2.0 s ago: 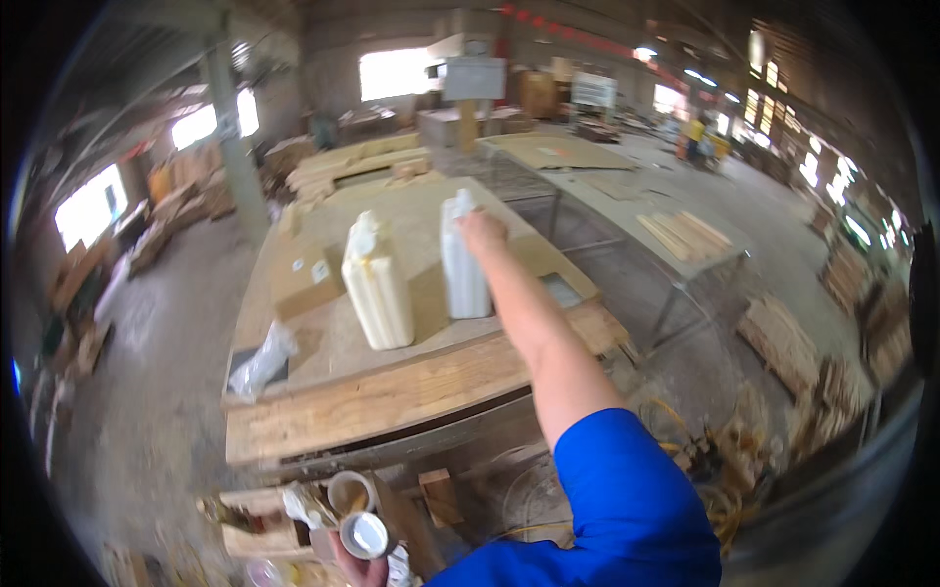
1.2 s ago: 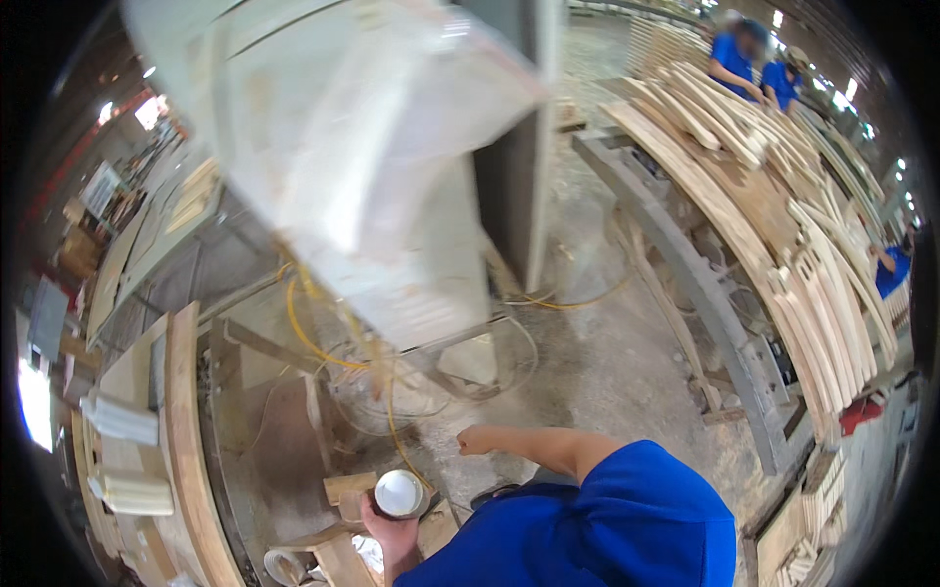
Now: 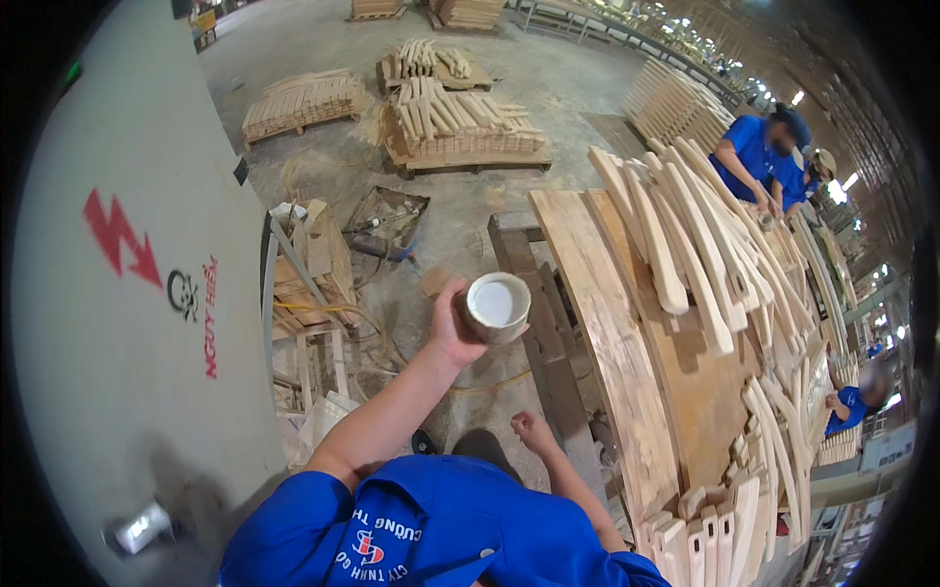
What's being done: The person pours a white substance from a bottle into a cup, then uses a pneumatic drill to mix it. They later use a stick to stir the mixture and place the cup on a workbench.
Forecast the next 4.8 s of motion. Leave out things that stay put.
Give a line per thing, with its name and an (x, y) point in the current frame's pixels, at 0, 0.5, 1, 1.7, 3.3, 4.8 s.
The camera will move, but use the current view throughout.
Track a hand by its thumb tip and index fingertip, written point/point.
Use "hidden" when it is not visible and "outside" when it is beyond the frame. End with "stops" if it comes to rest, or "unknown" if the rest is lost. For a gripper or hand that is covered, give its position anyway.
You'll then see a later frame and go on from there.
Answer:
cup of white glue: (495, 307) (431, 190) (382, 116) (322, 132) (405, 213) (396, 201)
pneumatic drill with mixing rod and air hose: (382, 222) (382, 222) hidden hidden (354, 230) (346, 167)
left hand: (465, 278)/(497, 276) (406, 175)/(424, 172) (363, 114)/(373, 108) (305, 138)/(307, 135) (401, 220)/(393, 220) (392, 209)/(387, 209)
right hand: (511, 420)/(512, 420) (454, 273)/(454, 275) (431, 187)/(433, 192) (402, 121)/(408, 120) (367, 230)/(351, 224) (340, 174)/(337, 173)

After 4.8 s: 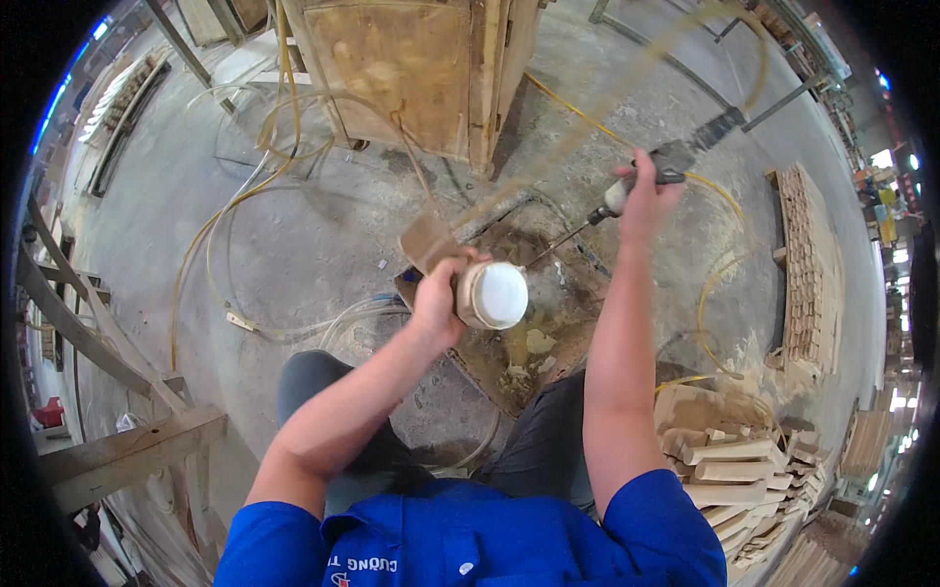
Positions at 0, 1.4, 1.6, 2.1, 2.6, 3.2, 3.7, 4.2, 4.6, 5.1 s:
cup of white glue: (492, 295) (468, 274) (476, 282) (497, 309) (496, 301) (484, 302) stops
pneumatic drill with mixing rod and air hose: (656, 170) (605, 163) (603, 166) (631, 208) (634, 197) (618, 185) (618, 182) (622, 187) stops
left hand: (463, 263)/(476, 255) (423, 258)/(438, 258) (430, 260)/(448, 262) (459, 275)/(484, 284) (448, 265)/(475, 278) (439, 265)/(463, 274) (434, 263)/(455, 269) stops
right hand: (638, 153)/(648, 155) (631, 122)/(601, 125) (620, 127)/(597, 129) (657, 199)/(602, 165) (680, 185)/(612, 177) (655, 171)/(595, 173) (659, 172)/(596, 177) (667, 176)/(601, 177) (668, 175)/(605, 177) (674, 174)/(610, 176)

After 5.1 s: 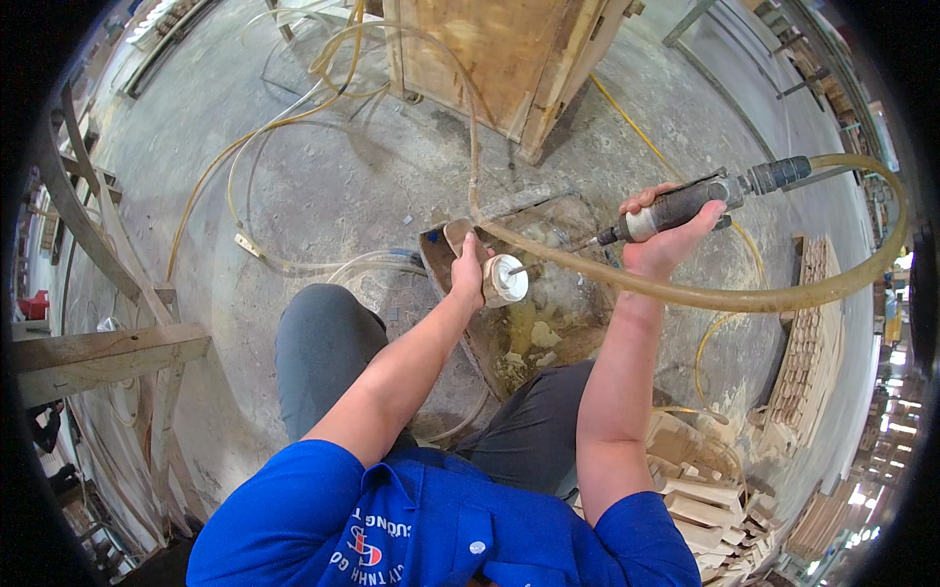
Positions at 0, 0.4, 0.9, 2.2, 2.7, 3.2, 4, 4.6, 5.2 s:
cup of white glue: (504, 280) (502, 281) (504, 282) (505, 274) (502, 277) (504, 277) (512, 278) (507, 266) (375, 282)
pneumatic drill with mixing rod and air hose: (680, 207) (684, 208) (687, 206) (686, 211) (683, 210) (692, 212) (694, 210) (694, 205) (381, 152)
left hand: (467, 232)/(486, 242) (466, 233)/(486, 246) (469, 234)/(483, 246) (464, 227)/(485, 243) (463, 228)/(483, 243) (465, 229)/(486, 242) (474, 228)/(488, 240) (467, 222)/(490, 233) (342, 281)/(346, 279)
right hand: (726, 207)/(666, 192) (729, 208)/(669, 193) (730, 209)/(672, 194) (731, 211)/(672, 196) (730, 209)/(671, 196) (739, 217)/(679, 199) (733, 206)/(680, 183) (714, 195)/(673, 168) (340, 178)/(352, 162)

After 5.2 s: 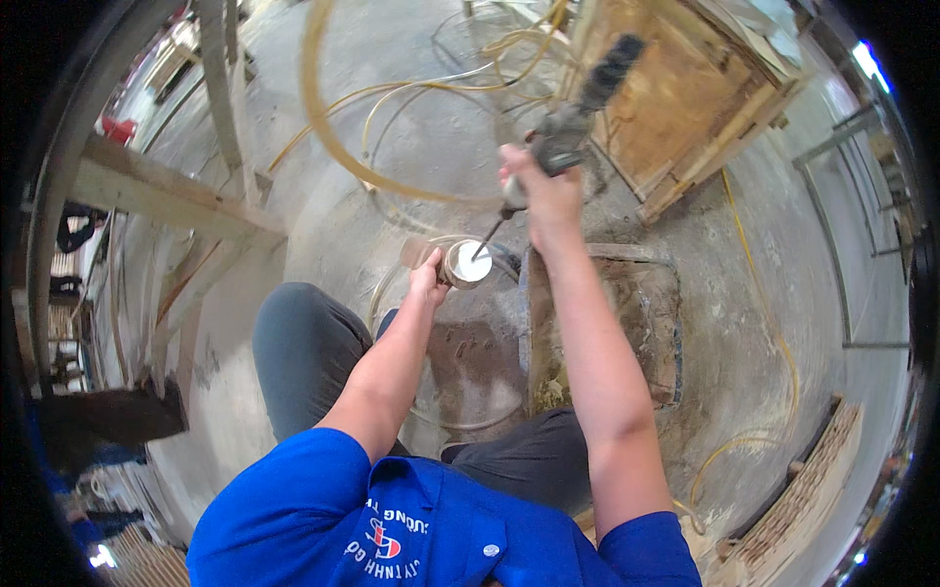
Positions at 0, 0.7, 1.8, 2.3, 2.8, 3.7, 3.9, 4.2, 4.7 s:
cup of white glue: (467, 263) (445, 326) (437, 340) stops
pneumatic drill with mixing rod and air hose: (551, 151) (461, 276) (402, 313) (396, 335) (336, 347) (333, 345) (334, 340) (333, 340) (340, 330)
left hand: (440, 247)/(443, 247) (435, 308)/(446, 327) (384, 326)/(386, 331) (423, 326)/(425, 336) (426, 331)/(424, 334) (421, 332)/(420, 333) (419, 331)/(412, 333) (418, 329)/(415, 332) (418, 325)/(419, 327)
right hand: (509, 154)/(522, 147) (420, 290)/(437, 261) (381, 333)/(387, 295) (379, 350)/(392, 315) (351, 369)/(355, 333) (349, 366)/(363, 344) (350, 365)/(364, 343) (350, 362)/(362, 341) (356, 353)/(371, 335)

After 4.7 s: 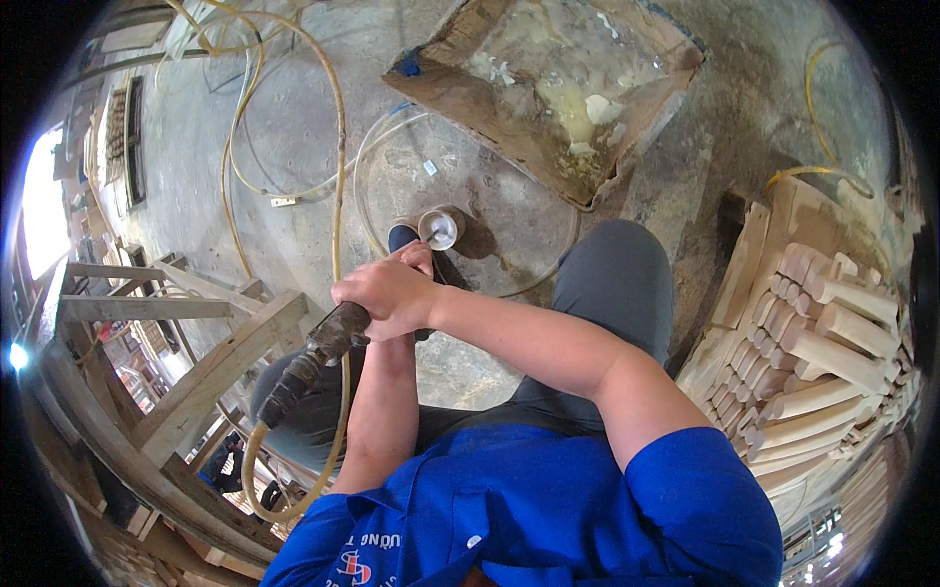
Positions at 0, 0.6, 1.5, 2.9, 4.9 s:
left hand: (413, 238)/(412, 240) (407, 249)/(410, 248) (410, 259)/(407, 248) (429, 236)/(415, 247) (414, 240)/(419, 242)

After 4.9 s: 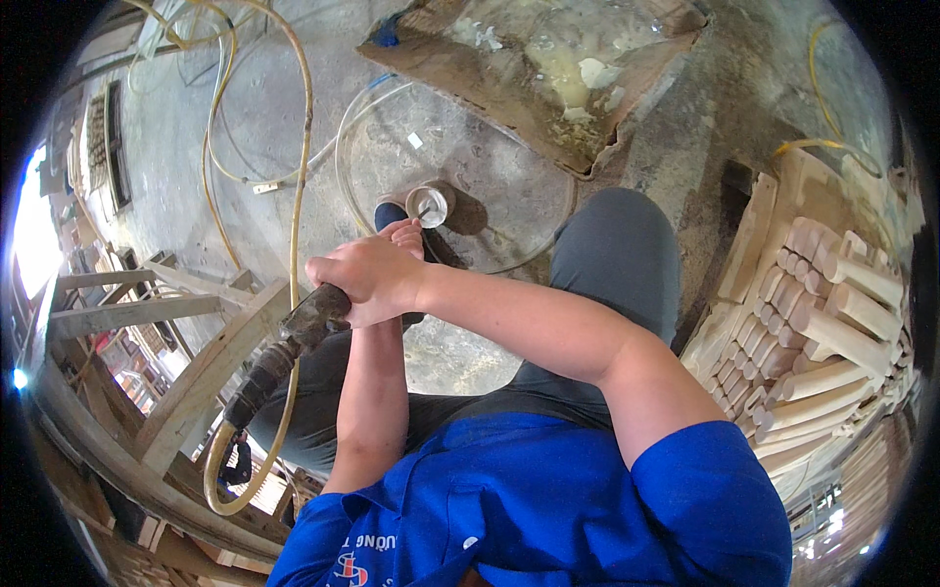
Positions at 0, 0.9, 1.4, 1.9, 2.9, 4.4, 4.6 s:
pneumatic drill with mixing rod and air hose: (323, 308) (312, 283) (317, 294) (332, 305) (325, 314) (341, 289) (368, 260)
right hand: (336, 314)/(322, 279) (339, 316)/(318, 281) (328, 302)/(326, 273) (345, 316)/(323, 284) (348, 317)/(323, 288) (351, 307)/(328, 276) (348, 286)/(329, 261)

